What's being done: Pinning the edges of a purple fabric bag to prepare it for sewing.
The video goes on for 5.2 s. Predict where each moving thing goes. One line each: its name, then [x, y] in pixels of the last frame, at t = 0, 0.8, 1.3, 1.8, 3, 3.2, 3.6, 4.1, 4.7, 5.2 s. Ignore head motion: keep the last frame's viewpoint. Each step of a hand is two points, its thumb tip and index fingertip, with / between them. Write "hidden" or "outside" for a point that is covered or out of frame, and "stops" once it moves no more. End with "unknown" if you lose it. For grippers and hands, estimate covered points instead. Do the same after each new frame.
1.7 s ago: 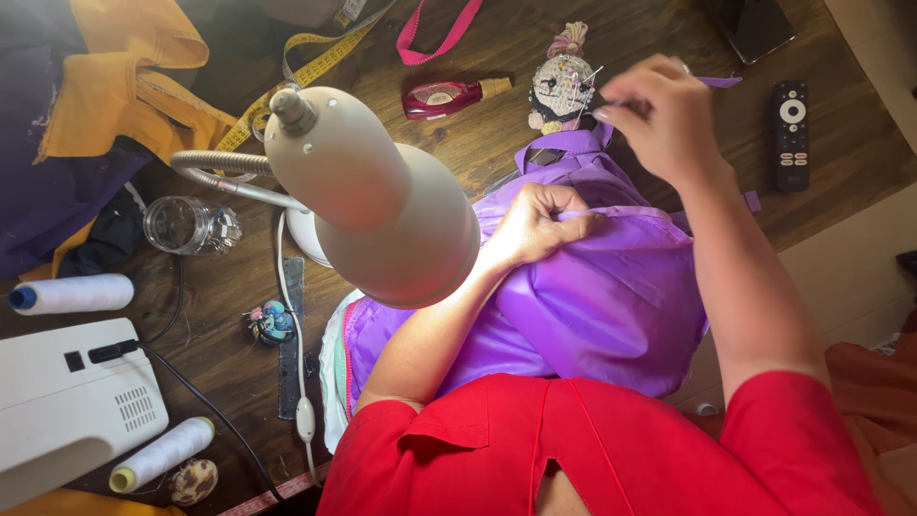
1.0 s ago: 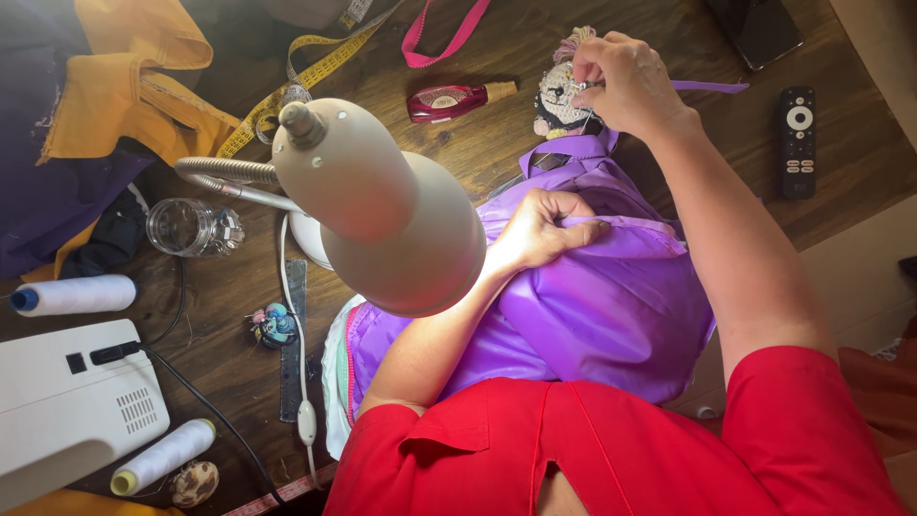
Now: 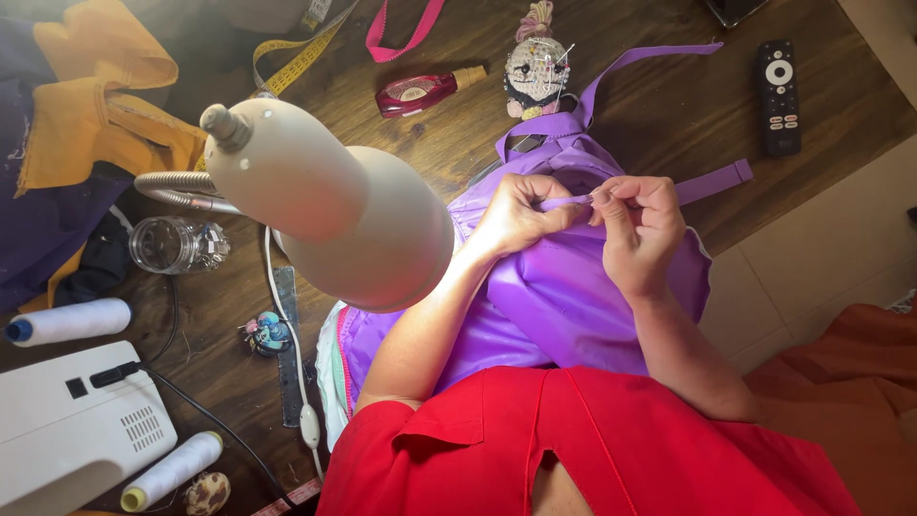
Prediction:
small sewing pin: [590, 199] [581, 220] hidden hidden [595, 214] [594, 215] hidden hidden hidden hidden
left hand: [576, 214]/[576, 211] [575, 210]/[573, 210] [574, 210]/[569, 211] [581, 217]/[571, 214] [584, 230]/[596, 223] [581, 228]/[594, 221] [596, 229]/[599, 189] [610, 225]/[614, 210] [611, 216]/[612, 216] [599, 203]/[602, 203]
right hand: [602, 187]/[616, 197] [582, 216]/[595, 223] [588, 215]/[602, 222] [602, 214]/[612, 218] [602, 216]/[609, 234] [598, 216]/[604, 224] [631, 216]/[638, 194] [650, 197]/[645, 197] [662, 221]/[649, 216] [645, 234]/[644, 215]

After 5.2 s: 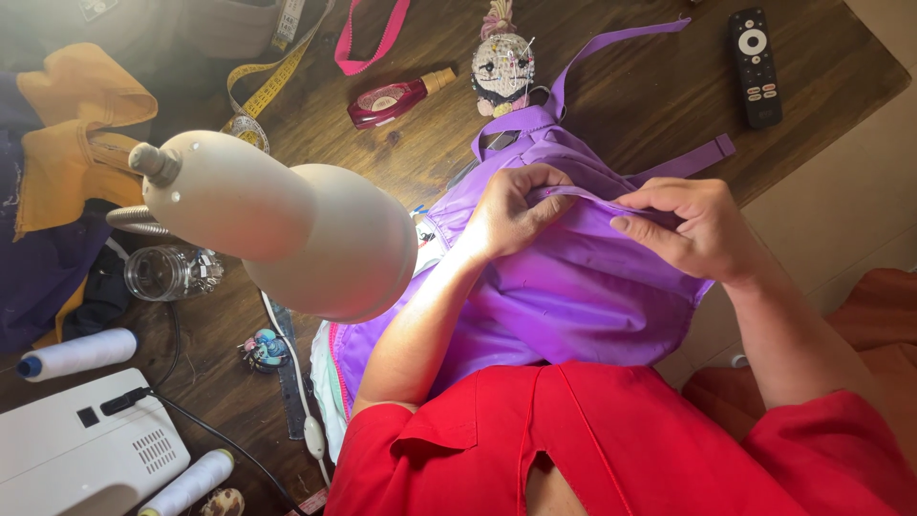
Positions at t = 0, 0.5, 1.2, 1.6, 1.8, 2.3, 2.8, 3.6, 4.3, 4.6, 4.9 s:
left hand: [569, 196]/[573, 196] [571, 217]/[567, 205] [569, 216]/[575, 202] [572, 202]/[575, 191] [572, 204]/[574, 195] [573, 221]/[575, 209] [571, 207]/[571, 199] [562, 201]/[561, 200] [559, 203]/[564, 200] [554, 200]/[564, 176] [579, 212]/[567, 195]
right hand: [616, 223]/[615, 204] [608, 198]/[611, 201] [604, 211]/[607, 210] [623, 214]/[617, 216] [605, 226]/[607, 219] [610, 201]/[610, 200] [596, 188]/[593, 196] [602, 200]/[594, 215] [587, 209]/[586, 208] [586, 216]/[583, 214] [596, 198]/[590, 195]

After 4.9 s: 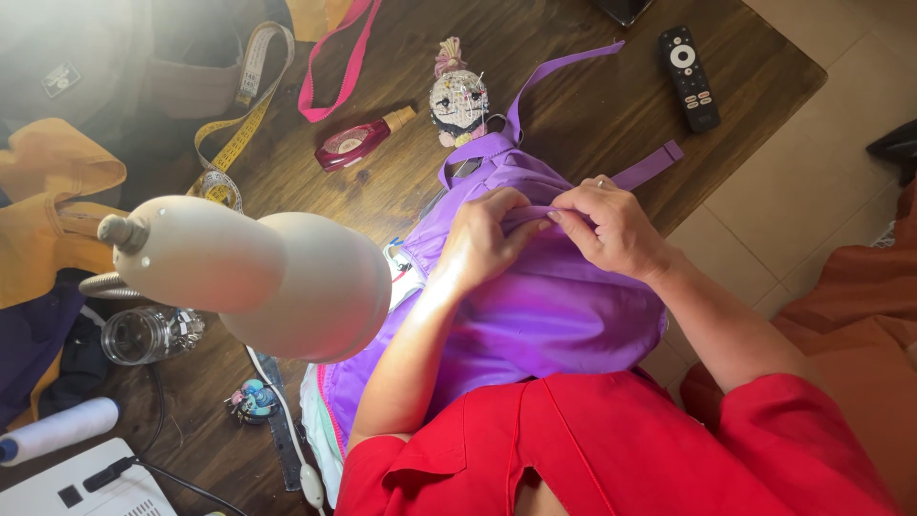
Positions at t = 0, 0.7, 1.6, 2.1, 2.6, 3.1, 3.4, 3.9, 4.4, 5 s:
left hand: [541, 227]/[529, 212] [542, 220]/[541, 209] [529, 219]/[528, 209] [522, 214]/[527, 207] [524, 214]/[527, 212] [514, 197]/[523, 206] [520, 208]/[523, 207] stops
right hand: [556, 212]/[551, 210] [549, 215]/[550, 217] [536, 208]/[532, 202] [535, 214]/[532, 219] [547, 210]/[536, 218] [549, 209]/[535, 217] [549, 206]/[534, 216] [515, 138]/[513, 142] [456, 110]/[455, 82] [461, 98]/[473, 79]

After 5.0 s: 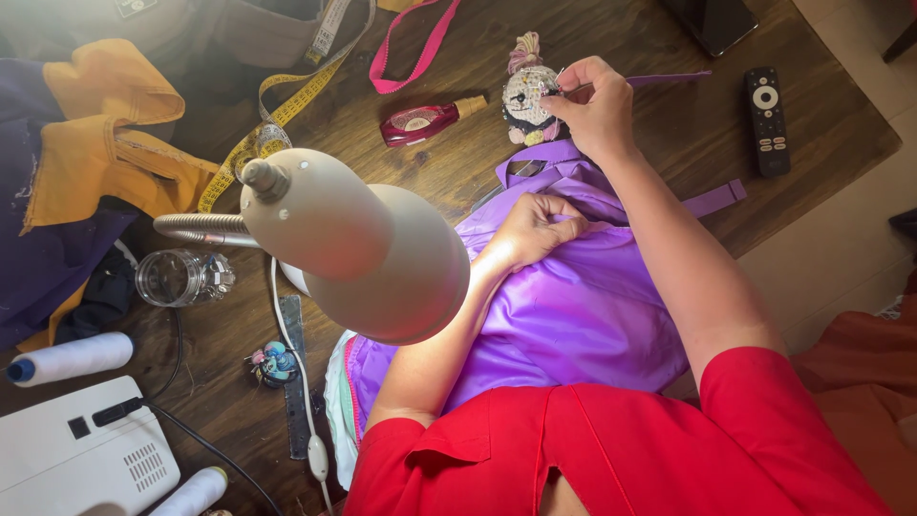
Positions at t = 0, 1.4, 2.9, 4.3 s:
small sewing pin: [552, 89] [600, 224] [583, 240] [597, 227]
right hand: [543, 101]/[560, 84] [615, 221]/[623, 230] [577, 249]/[581, 244] [607, 224]/[609, 232]

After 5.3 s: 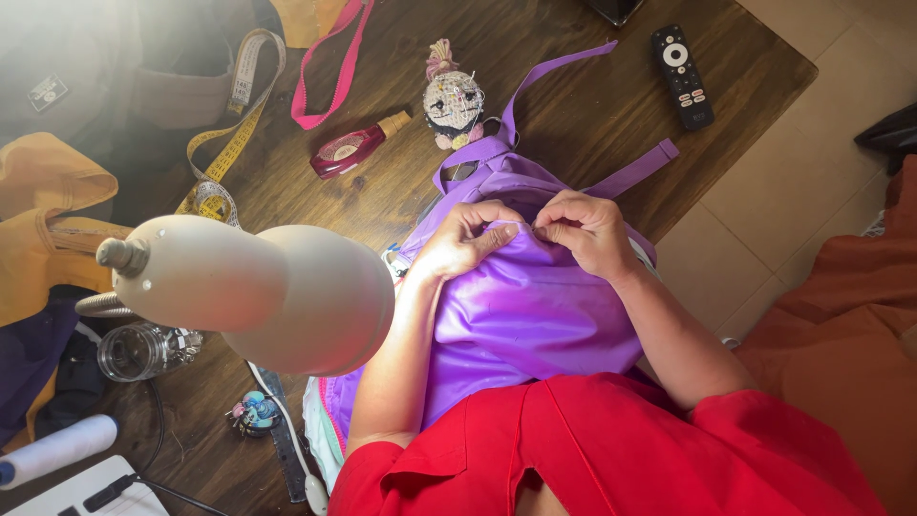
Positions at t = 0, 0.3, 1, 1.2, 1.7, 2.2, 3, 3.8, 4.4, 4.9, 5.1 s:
purple fabric bag: [502, 290] [504, 289] [506, 288] [507, 289] [508, 294] [528, 298] [501, 298] [496, 306] [506, 302] stops
left hand: [518, 230]/[530, 227] [515, 227]/[526, 224] [529, 237]/[524, 225] [534, 238]/[517, 215] [526, 233]/[523, 223] [493, 221]/[488, 222] [465, 234]/[459, 230] [480, 252]/[474, 241] [486, 255]/[488, 247] [468, 254]/[468, 256] [482, 254]/[484, 247]
right hand: [533, 225]/[536, 227] [529, 226]/[534, 224] [564, 227]/[564, 226] [556, 219]/[556, 219] [610, 239]/[628, 216] [702, 204]/[680, 224] [552, 212]/[558, 205] [478, 250]/[478, 244] [501, 253]/[481, 232] [527, 230]/[514, 221] [540, 238]/[536, 232]

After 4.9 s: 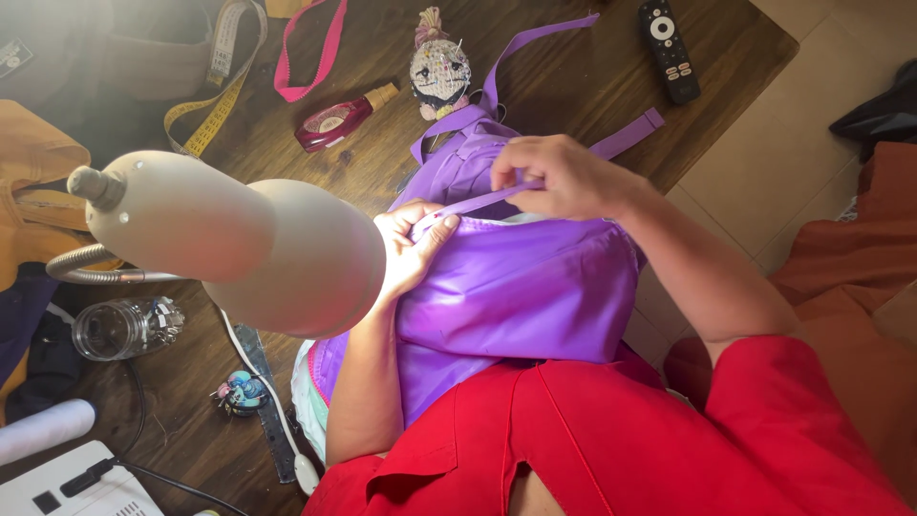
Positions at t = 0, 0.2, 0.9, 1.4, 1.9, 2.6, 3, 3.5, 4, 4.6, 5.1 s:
left hand: [454, 221]/[454, 224] [468, 222]/[469, 215] [463, 208]/[464, 201] [455, 211]/[457, 212] [465, 220]/[457, 215] [456, 209]/[460, 211] [458, 214]/[464, 216] [459, 210]/[467, 209] [452, 207]/[463, 214] [470, 232]/[475, 226] [463, 211]/[469, 200]
right hand: [512, 196]/[499, 186] [525, 203]/[522, 196] [491, 200]/[489, 194] [505, 189]/[496, 194] [541, 200]/[528, 213] [524, 208]/[525, 199] [485, 197]/[481, 201] [631, 126]/[656, 135] [484, 221]/[490, 220] [484, 217]/[480, 208] [483, 210]/[478, 202]

